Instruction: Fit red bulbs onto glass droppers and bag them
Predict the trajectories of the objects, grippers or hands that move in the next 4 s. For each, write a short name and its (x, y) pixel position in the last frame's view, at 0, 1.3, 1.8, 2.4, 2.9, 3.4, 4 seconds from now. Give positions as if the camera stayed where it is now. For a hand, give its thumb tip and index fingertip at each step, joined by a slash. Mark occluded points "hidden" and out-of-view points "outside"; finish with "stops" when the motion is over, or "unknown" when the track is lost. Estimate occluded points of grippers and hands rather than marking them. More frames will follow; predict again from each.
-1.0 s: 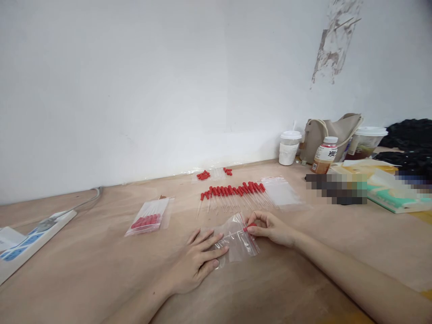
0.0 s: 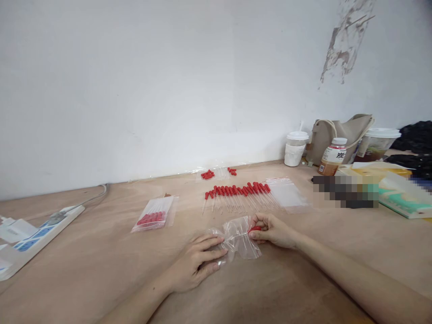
glass dropper with red bulb: (245, 232) (234, 244) stops
glass dropper with red bulb: hidden hidden (240, 194) (248, 188) (264, 212) (266, 210) (241, 231)
left hand: (219, 266)/(231, 252) (214, 261)/(225, 252) (213, 258)/(219, 242) (214, 255)/(219, 241) (213, 253)/(218, 240) (213, 253)/(219, 239) (213, 253)/(218, 235)
right hand: (253, 235)/(254, 231) (259, 216)/(263, 215) (238, 191)/(238, 187) (248, 186)/(248, 176) (266, 205)/(272, 196) (267, 205)/(276, 198) (254, 228)/(254, 225)

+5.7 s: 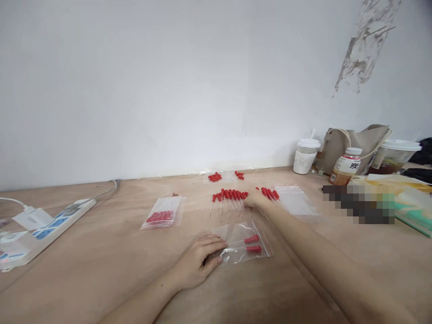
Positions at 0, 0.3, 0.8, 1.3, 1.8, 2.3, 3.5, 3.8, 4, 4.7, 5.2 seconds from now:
glass dropper with red bulb: hidden (254, 198) (274, 215) (275, 216) (277, 218) (277, 217) (241, 240) stops
glass dropper with red bulb: hidden hidden hidden hidden hidden hidden hidden hidden (258, 194) (273, 213) (252, 225)
right hand: (248, 204)/(246, 201) (254, 199)/(254, 196) (271, 210)/(277, 197) (275, 209)/(281, 200) (275, 210)/(281, 199) (276, 210)/(283, 204) (247, 202)/(247, 199) (235, 195)/(236, 183) (252, 195)/(254, 182) (272, 209)/(280, 202) (260, 227)/(257, 221)

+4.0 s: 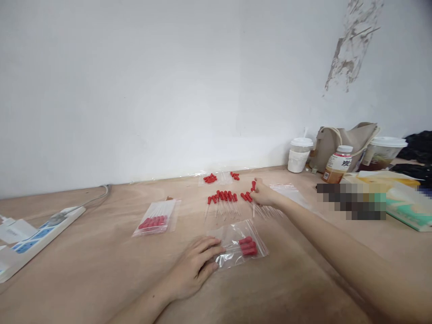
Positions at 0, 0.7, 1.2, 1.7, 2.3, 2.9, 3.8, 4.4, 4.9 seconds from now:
glass dropper with red bulb: (253, 195) (268, 215) (247, 229) (233, 238) (233, 238) (233, 238) (233, 238) (233, 238) (236, 244)
glass dropper with red bulb: hidden hidden hidden hidden hidden (271, 212) (247, 234) (231, 237) (235, 238)
left hand: (217, 264)/(228, 251) (217, 263)/(228, 249) (215, 264)/(226, 243) (217, 264)/(227, 248) (217, 264)/(227, 248) (217, 264)/(228, 246) (217, 265)/(226, 242) (218, 265)/(225, 241) (210, 252)/(212, 235)
right hand: (248, 196)/(250, 182) (268, 210)/(276, 202) (256, 229)/(253, 223) (258, 214)/(255, 210) (236, 202)/(236, 192) (271, 208)/(277, 194) (255, 226)/(256, 225) (255, 220)/(256, 215) (250, 229)/(246, 232)

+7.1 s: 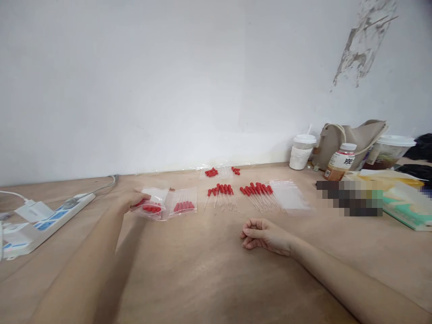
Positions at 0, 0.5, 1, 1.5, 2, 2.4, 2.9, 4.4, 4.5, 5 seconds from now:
clear zip bag: hidden hidden (153, 184) (215, 239) (223, 239) hidden hidden hidden hidden hidden
glass dropper with red bulb: hidden hidden hidden hidden hidden hidden (243, 198) (257, 214) stops
right hand: (246, 232)/(247, 233) (246, 232)/(247, 233) (246, 232)/(247, 233) (238, 216)/(242, 217) (231, 194)/(232, 194) (233, 199)/(233, 198) (242, 198)/(241, 192) (258, 208)/(264, 204) stops

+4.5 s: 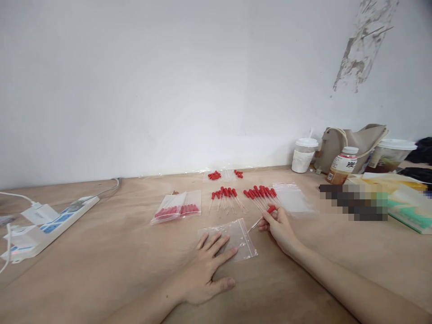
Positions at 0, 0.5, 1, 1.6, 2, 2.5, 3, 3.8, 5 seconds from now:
glass dropper with red bulb: (263, 217) (264, 219) (265, 219) (248, 234) (245, 245) (237, 245) (230, 246) (231, 249) (231, 249)
right hand: (263, 210)/(268, 207) (264, 212)/(269, 206) (265, 211)/(271, 208) (257, 233)/(256, 231) (254, 249)/(249, 245) (248, 244)/(249, 244) (242, 242)/(242, 243) (238, 200)/(241, 193) (262, 211)/(270, 207)

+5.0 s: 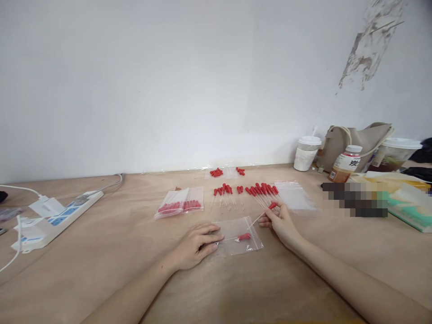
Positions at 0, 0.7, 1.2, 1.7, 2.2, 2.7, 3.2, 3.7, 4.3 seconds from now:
glass dropper with red bulb: (265, 213) (233, 234) (234, 240) stops
glass dropper with red bulb: hidden hidden hidden (247, 196) (264, 213) (246, 227) (233, 236) stops
glass dropper with red bulb: hidden hidden hidden hidden (240, 198) (240, 198) (240, 198) (240, 195) (270, 212)
left hand: (216, 246)/(225, 238) (218, 247)/(225, 229) (217, 247)/(226, 237) (217, 247)/(226, 237) (217, 246)/(226, 238) (218, 246)/(225, 229) (218, 245)/(226, 234) stops
right hand: (264, 207)/(271, 204) (249, 238)/(246, 230) (248, 199)/(249, 197) (246, 195)/(246, 186) (259, 210)/(267, 199) (251, 228)/(249, 223) (250, 226)/(250, 225) (240, 198)/(239, 190) (267, 207)/(279, 197)

